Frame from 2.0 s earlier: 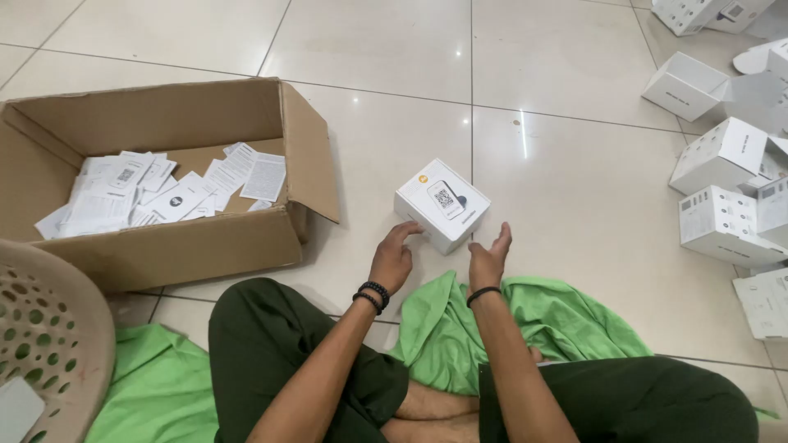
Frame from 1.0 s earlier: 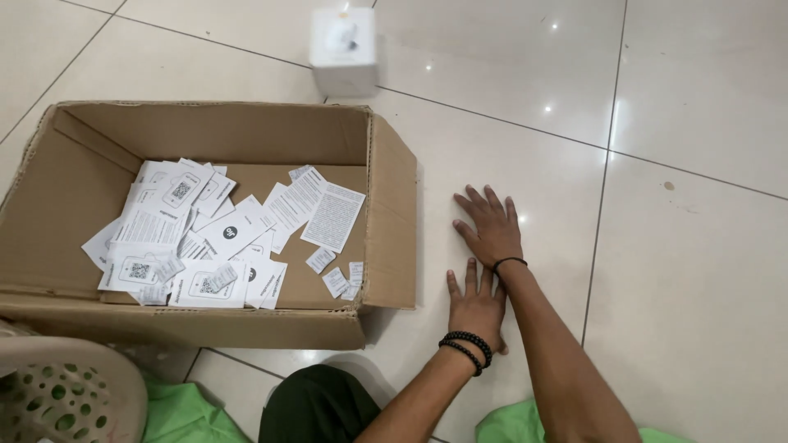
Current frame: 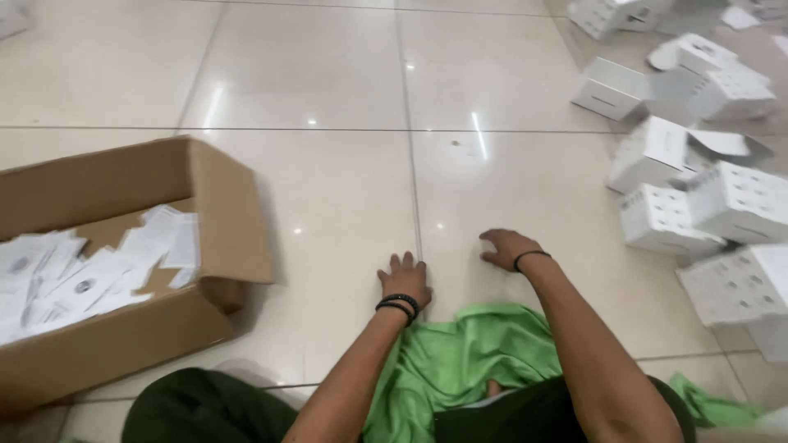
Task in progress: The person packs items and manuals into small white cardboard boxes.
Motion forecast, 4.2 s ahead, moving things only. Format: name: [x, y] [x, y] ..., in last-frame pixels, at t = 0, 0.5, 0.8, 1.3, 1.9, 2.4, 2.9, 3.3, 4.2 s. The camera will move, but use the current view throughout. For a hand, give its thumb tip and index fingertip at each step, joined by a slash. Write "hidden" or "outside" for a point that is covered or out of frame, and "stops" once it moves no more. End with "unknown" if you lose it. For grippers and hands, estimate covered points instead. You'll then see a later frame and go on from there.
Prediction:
white product box: [662, 221] [662, 221] [642, 211] [474, 226] [386, 251] [364, 262] [358, 261] [331, 253] [331, 253]
left hand: [427, 291]/[419, 268] [531, 301]/[526, 270] [542, 291]/[529, 266] [433, 267]/[392, 224] [350, 266]/[352, 266] [314, 259]/[326, 260] [333, 273]/[321, 260] [234, 215]/[231, 204] [93, 252]/[65, 241]
right hand: [483, 255]/[483, 235] [628, 239]/[659, 213] [609, 232]/[639, 228] [444, 264]/[456, 252] [415, 256]/[425, 236] [381, 322]/[363, 309] [385, 322]/[370, 312] [329, 285]/[322, 285] [157, 270]/[156, 249]

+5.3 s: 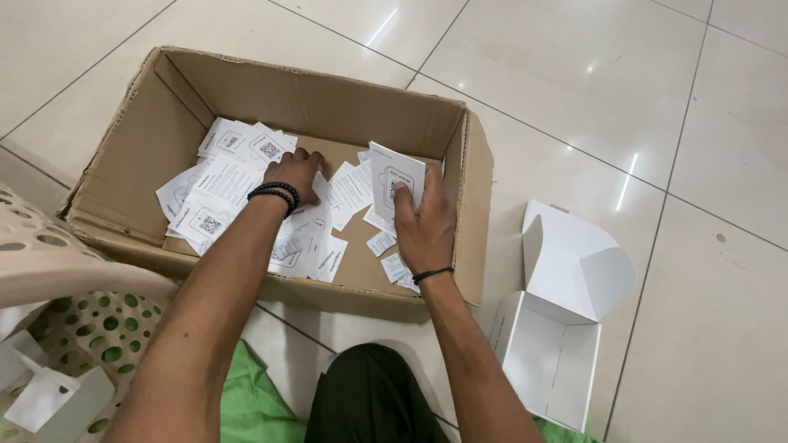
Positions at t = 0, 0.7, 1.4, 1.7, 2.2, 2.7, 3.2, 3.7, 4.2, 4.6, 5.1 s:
bunch of paper manuals: [396, 182] [402, 179] [409, 167] [501, 238] [592, 321] [574, 360] [526, 339] [529, 359] stops
small white sachet: [380, 242] [380, 242] [380, 242] [380, 242] [437, 182] hidden hidden hidden hidden hidden hidden
left hand: [314, 205]/[319, 163] [353, 154]/[349, 145] [385, 252]/[383, 228] [382, 238]/[372, 220] [431, 182]/[414, 176] [565, 335]/[562, 326] [508, 321]/[505, 306] [672, 416]/[686, 399] outside outside outside
right hand: [402, 184]/[412, 172] [408, 175]/[416, 169] [418, 161]/[430, 154] [508, 239]/[523, 217] [600, 318]/[611, 287] [567, 341]/[574, 322] [524, 340]/[542, 322] outside/[693, 415] outside outside outside

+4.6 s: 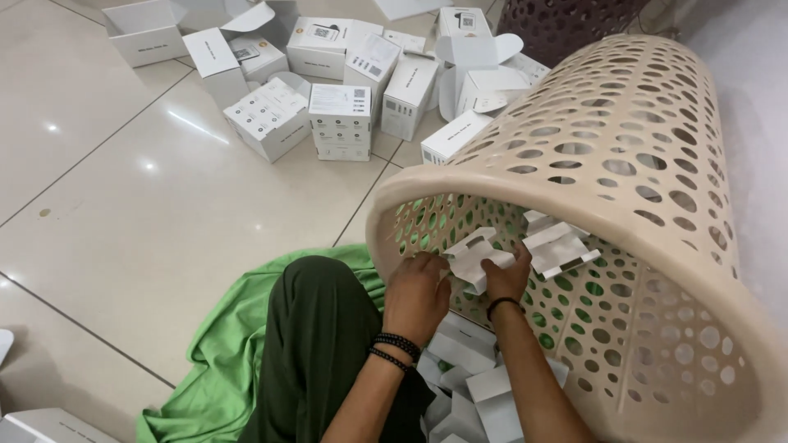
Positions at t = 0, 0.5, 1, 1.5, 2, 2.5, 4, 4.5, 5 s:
white product box: [43, 428] [43, 428] [43, 428] [43, 428] outside outside outside outside outside
folded white cardboard insert: [478, 258] [383, 293] outside outside outside outside outside hidden hidden
left hand: [444, 283]/[446, 268] [236, 336]/[223, 313] outside outside outside outside outside outside outside
right hand: [483, 259]/[517, 243] [392, 291]/[409, 253] outside outside outside outside outside [20, 425]/outside [33, 425]/[1, 417]

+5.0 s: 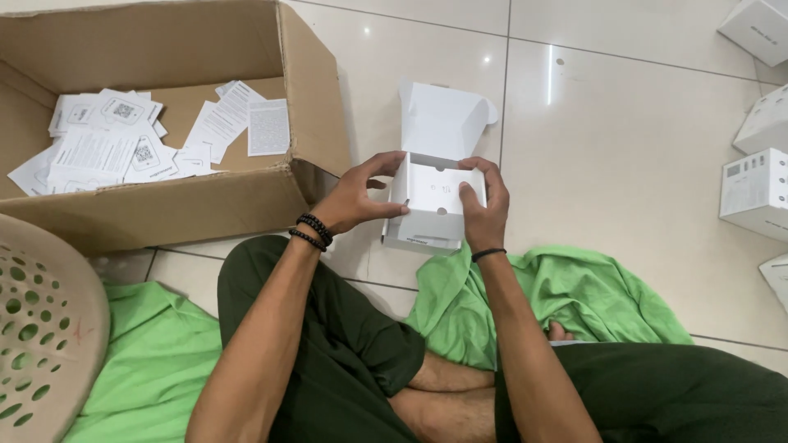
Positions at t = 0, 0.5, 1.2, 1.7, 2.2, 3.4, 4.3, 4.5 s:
white product box: [433, 191] [425, 197] [429, 204] [435, 200] [441, 197] [418, 194] [422, 196] [430, 185]
white cardboard cover insert: [438, 199] [420, 204] [427, 219] [434, 219] [435, 220] [450, 219] [432, 197] [432, 197]
left hand: [405, 212]/[402, 154] [395, 218]/[395, 159] [398, 226]/[398, 169] [401, 230]/[395, 175] [407, 232]/[398, 181] [432, 229]/[448, 176] [362, 113]/[367, 131] [358, 94]/[367, 101]
right hand: [466, 188]/[465, 166] [458, 190]/[460, 172] [456, 201]/[454, 190] [460, 207]/[451, 187] [457, 209]/[447, 188] [442, 242]/[453, 197] [454, 113]/[451, 129] [490, 93]/[467, 110]

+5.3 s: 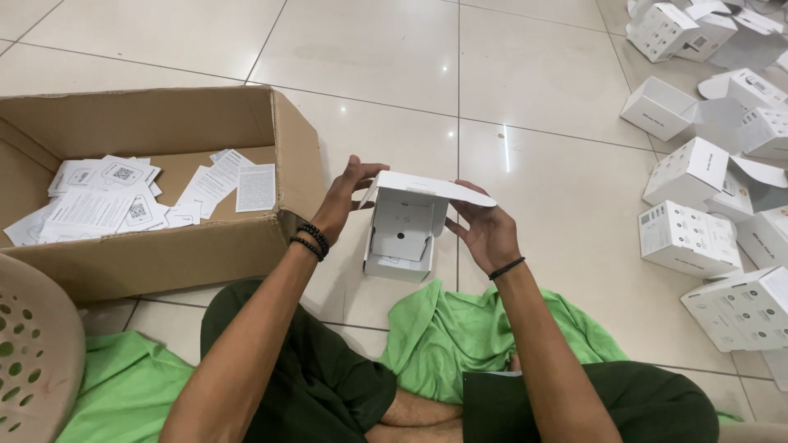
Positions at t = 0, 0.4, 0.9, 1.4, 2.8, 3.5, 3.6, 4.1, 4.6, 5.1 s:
white product box: [406, 230] [415, 238] [406, 230] [404, 234] [410, 248] [409, 244] [408, 253] [405, 253] [431, 216] [440, 214]
left hand: [353, 159]/[387, 170] [391, 206]/[390, 205] [384, 265]/[365, 219] [378, 259]/[356, 227] [371, 224]/[373, 220] [367, 225]/[374, 220] [368, 225]/[373, 226] [386, 249]/[366, 221] [403, 264]/[392, 223] [396, 287]/[389, 239]
right hand: [482, 201]/[459, 182] [503, 201]/[463, 205] [412, 273]/[441, 227] [412, 272]/[450, 229] [455, 236]/[448, 225] [455, 234]/[448, 218] [462, 234]/[447, 222] [434, 253]/[442, 230] [452, 230]/[484, 228] [468, 236]/[483, 235]

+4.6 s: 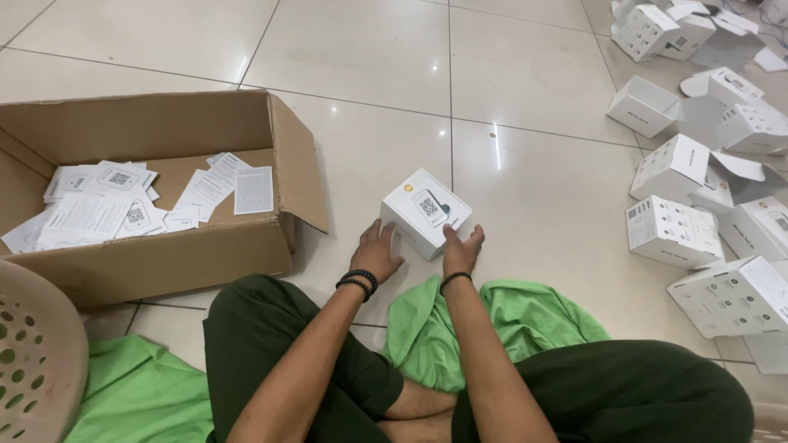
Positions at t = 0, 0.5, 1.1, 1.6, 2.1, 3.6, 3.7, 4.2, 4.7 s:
white product box: [426, 213] [435, 211] [246, 25] [246, 25] hidden hidden hidden hidden hidden
white product box: [675, 233] [675, 233] [675, 233] [675, 233] [675, 233] [412, 208] [414, 187] [432, 215] [408, 199]
left hand: [401, 260]/[389, 221] [395, 283]/[386, 238] [396, 290]/[387, 240] [395, 263]/[390, 237] [459, 260]/[451, 245] [375, 224]/[368, 203] [373, 215]/[371, 207] [396, 252]/[383, 228] [391, 131]/[382, 145]
right hand: [447, 226]/[478, 224] [463, 232]/[477, 231] [355, 209]/[356, 187] [395, 240]/[395, 230] [548, 254]/[554, 243] [424, 244]/[441, 210] [436, 241]/[448, 211] [446, 268]/[461, 245] [428, 285]/[432, 278]

